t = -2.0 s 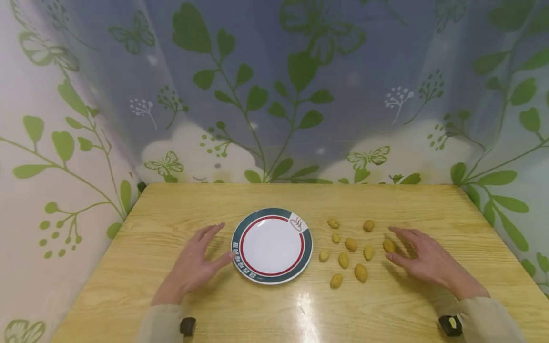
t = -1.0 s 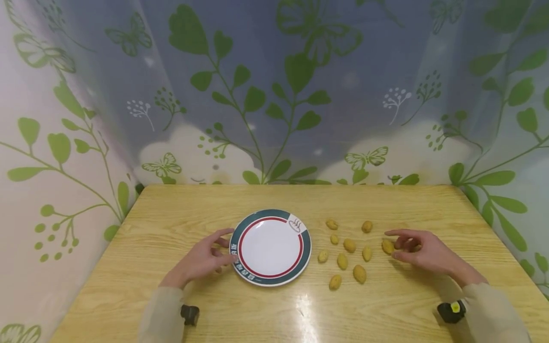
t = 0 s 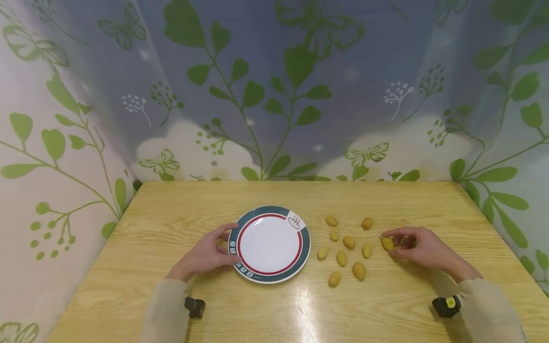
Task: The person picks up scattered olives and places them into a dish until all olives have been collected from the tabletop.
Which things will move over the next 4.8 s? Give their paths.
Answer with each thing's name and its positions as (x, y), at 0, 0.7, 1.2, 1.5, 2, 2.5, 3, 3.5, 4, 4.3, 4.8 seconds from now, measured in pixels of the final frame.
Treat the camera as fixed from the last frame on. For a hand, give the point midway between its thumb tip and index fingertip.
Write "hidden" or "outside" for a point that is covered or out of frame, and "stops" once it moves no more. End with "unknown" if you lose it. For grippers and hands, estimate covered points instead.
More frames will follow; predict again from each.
yellow olive: (388, 244) (388, 244) (383, 242) (380, 241) (374, 241) (364, 238) (356, 237) (345, 235) (333, 234) (323, 236) (312, 235)
right hand: (380, 240) (382, 241) (378, 239) (376, 237) (367, 237) (358, 236) (352, 234) (341, 232) (330, 232) (321, 233) (310, 233)

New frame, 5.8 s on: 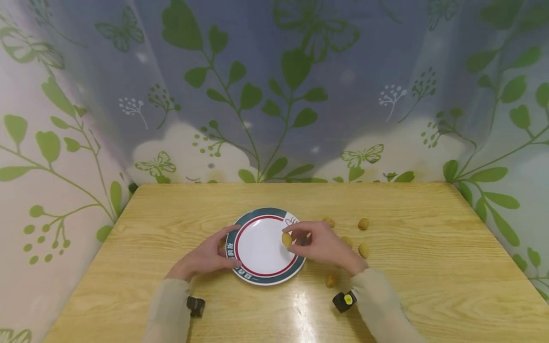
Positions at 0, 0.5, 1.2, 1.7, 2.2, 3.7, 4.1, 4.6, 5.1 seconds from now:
yellow olive: (287, 240) (278, 244) (264, 249) (259, 256) stops
right hand: (285, 238) (277, 243) (265, 247) (260, 253) (259, 253) (278, 243) (287, 241) (299, 235) (311, 232)

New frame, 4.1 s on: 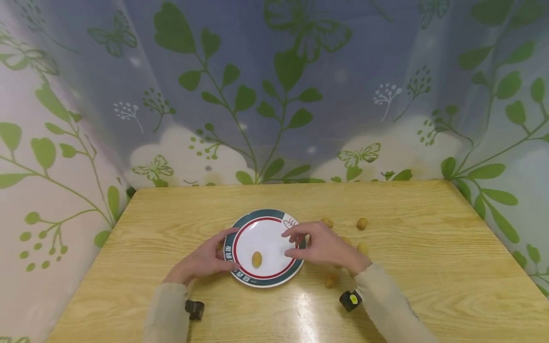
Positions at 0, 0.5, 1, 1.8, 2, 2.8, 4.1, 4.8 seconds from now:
right hand: (284, 242) (297, 236) (309, 233) (328, 233) (334, 233) (350, 244) (351, 265) (351, 265)

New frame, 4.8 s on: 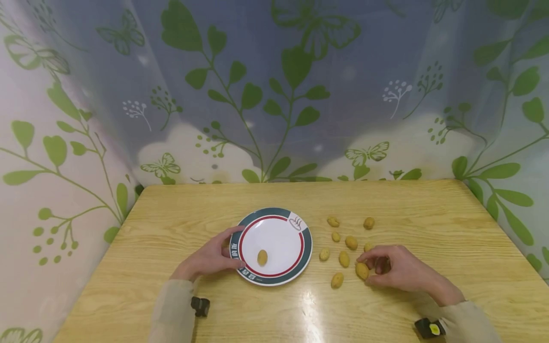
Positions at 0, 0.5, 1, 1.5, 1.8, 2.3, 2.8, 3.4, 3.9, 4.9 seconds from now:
yellow olive: (362, 271) (363, 269) (363, 267) (356, 259) (349, 255) (336, 250) (323, 250) (306, 249) (293, 250) (278, 255)
right hand: (357, 266) (358, 266) (357, 264) (352, 257) (346, 253) (334, 249) (322, 248) (305, 248) (292, 248) (279, 253)

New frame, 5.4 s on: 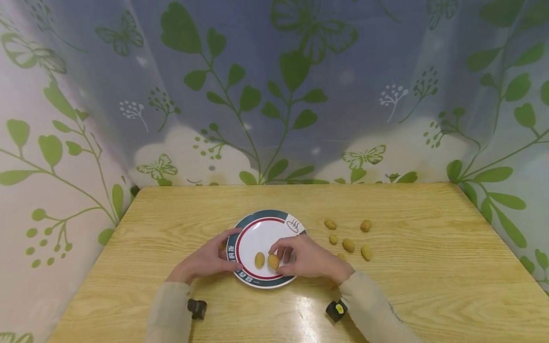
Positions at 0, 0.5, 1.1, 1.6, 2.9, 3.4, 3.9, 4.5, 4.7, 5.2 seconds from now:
right hand: (273, 259) (274, 263) (274, 264) (276, 262) (291, 248) (304, 244) (314, 243) (329, 237) (334, 235) (343, 233)

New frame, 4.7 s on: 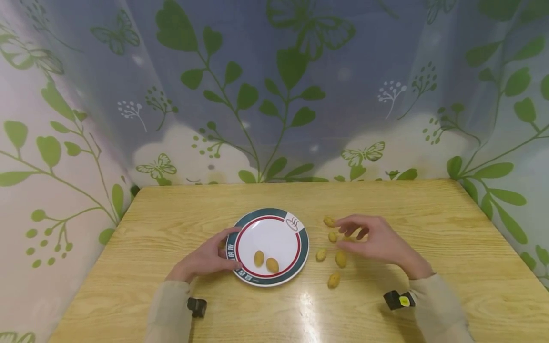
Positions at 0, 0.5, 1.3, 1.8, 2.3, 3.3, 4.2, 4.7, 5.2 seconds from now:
yellow olive: (365, 250) (365, 250) (365, 250) (365, 250) (365, 249) (365, 248) (358, 242) (347, 243) (336, 240)
right hand: (333, 233) (343, 231) (358, 236) (362, 241) (361, 244) (360, 245) (354, 240) (345, 240) (334, 239)

